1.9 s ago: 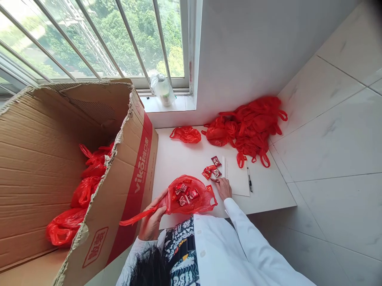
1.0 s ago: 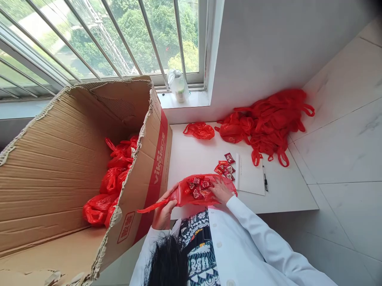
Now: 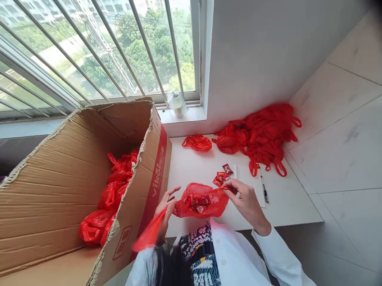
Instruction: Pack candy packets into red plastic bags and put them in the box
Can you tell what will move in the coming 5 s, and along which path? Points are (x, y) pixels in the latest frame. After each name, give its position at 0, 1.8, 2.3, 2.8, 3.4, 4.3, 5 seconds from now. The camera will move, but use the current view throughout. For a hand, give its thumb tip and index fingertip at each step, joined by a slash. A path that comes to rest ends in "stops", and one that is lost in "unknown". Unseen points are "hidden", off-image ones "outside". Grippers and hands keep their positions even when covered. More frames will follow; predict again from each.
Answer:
red plastic bag of candy: (200, 202) (200, 195) (202, 211) (198, 208) (200, 217) (192, 200) (188, 203)
right hand: (226, 190)/(223, 191) (186, 203)/(175, 200) (185, 207)/(179, 192) (198, 196)/(200, 200) (190, 197)/(187, 204) (202, 193)/(201, 195) (190, 199)/(194, 200)

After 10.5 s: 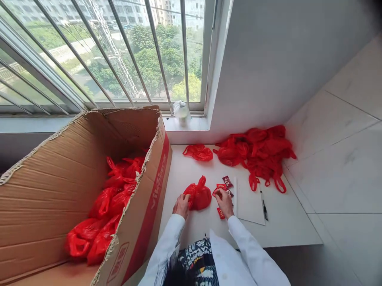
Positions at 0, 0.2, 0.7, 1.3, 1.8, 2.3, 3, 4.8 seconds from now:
red plastic bag of candy: (198, 195) (198, 195) (197, 205) (197, 209) (195, 210) (195, 214) (195, 213) (199, 222)
left hand: (185, 205)/(191, 197) (191, 198)/(195, 192) (185, 208)/(187, 207) (190, 210)/(196, 203) (187, 209)/(185, 210) (189, 214)/(192, 211) (188, 206)/(187, 205) (190, 246)/(191, 217)

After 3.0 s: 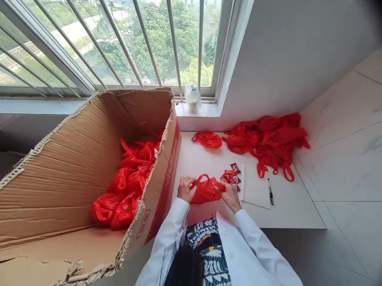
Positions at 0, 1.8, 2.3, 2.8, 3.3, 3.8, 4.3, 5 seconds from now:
red plastic bag of candy: (205, 191) (210, 197) (209, 196) (203, 199) (206, 200) (207, 202) stops
left hand: (199, 184)/(198, 184) (203, 216)/(202, 193) (201, 214)/(200, 192) (194, 211)/(191, 193) (189, 216)/(187, 217) (193, 227)/(189, 214) (201, 217)/(202, 212) (211, 198)/(214, 202)

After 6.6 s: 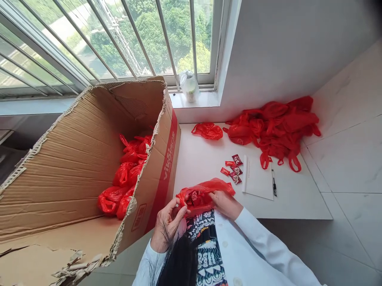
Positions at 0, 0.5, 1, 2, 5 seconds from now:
red plastic bag of candy: (202, 198) (209, 193) (206, 193) (204, 196) hidden
left hand: (188, 206)/(187, 209) (210, 201)/(208, 185) (212, 188)/(215, 192) (199, 188)/(203, 189) unknown
right hand: (215, 199)/(209, 198) (231, 189)/(228, 189) (213, 182)/(205, 180) (203, 189)/(193, 190) unknown

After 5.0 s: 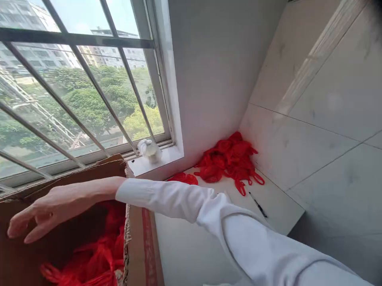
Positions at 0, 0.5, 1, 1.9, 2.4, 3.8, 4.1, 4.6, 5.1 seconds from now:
red plastic bag of candy: hidden hidden hidden (206, 257) (209, 259) (218, 261) (221, 265) (222, 278) (219, 279)

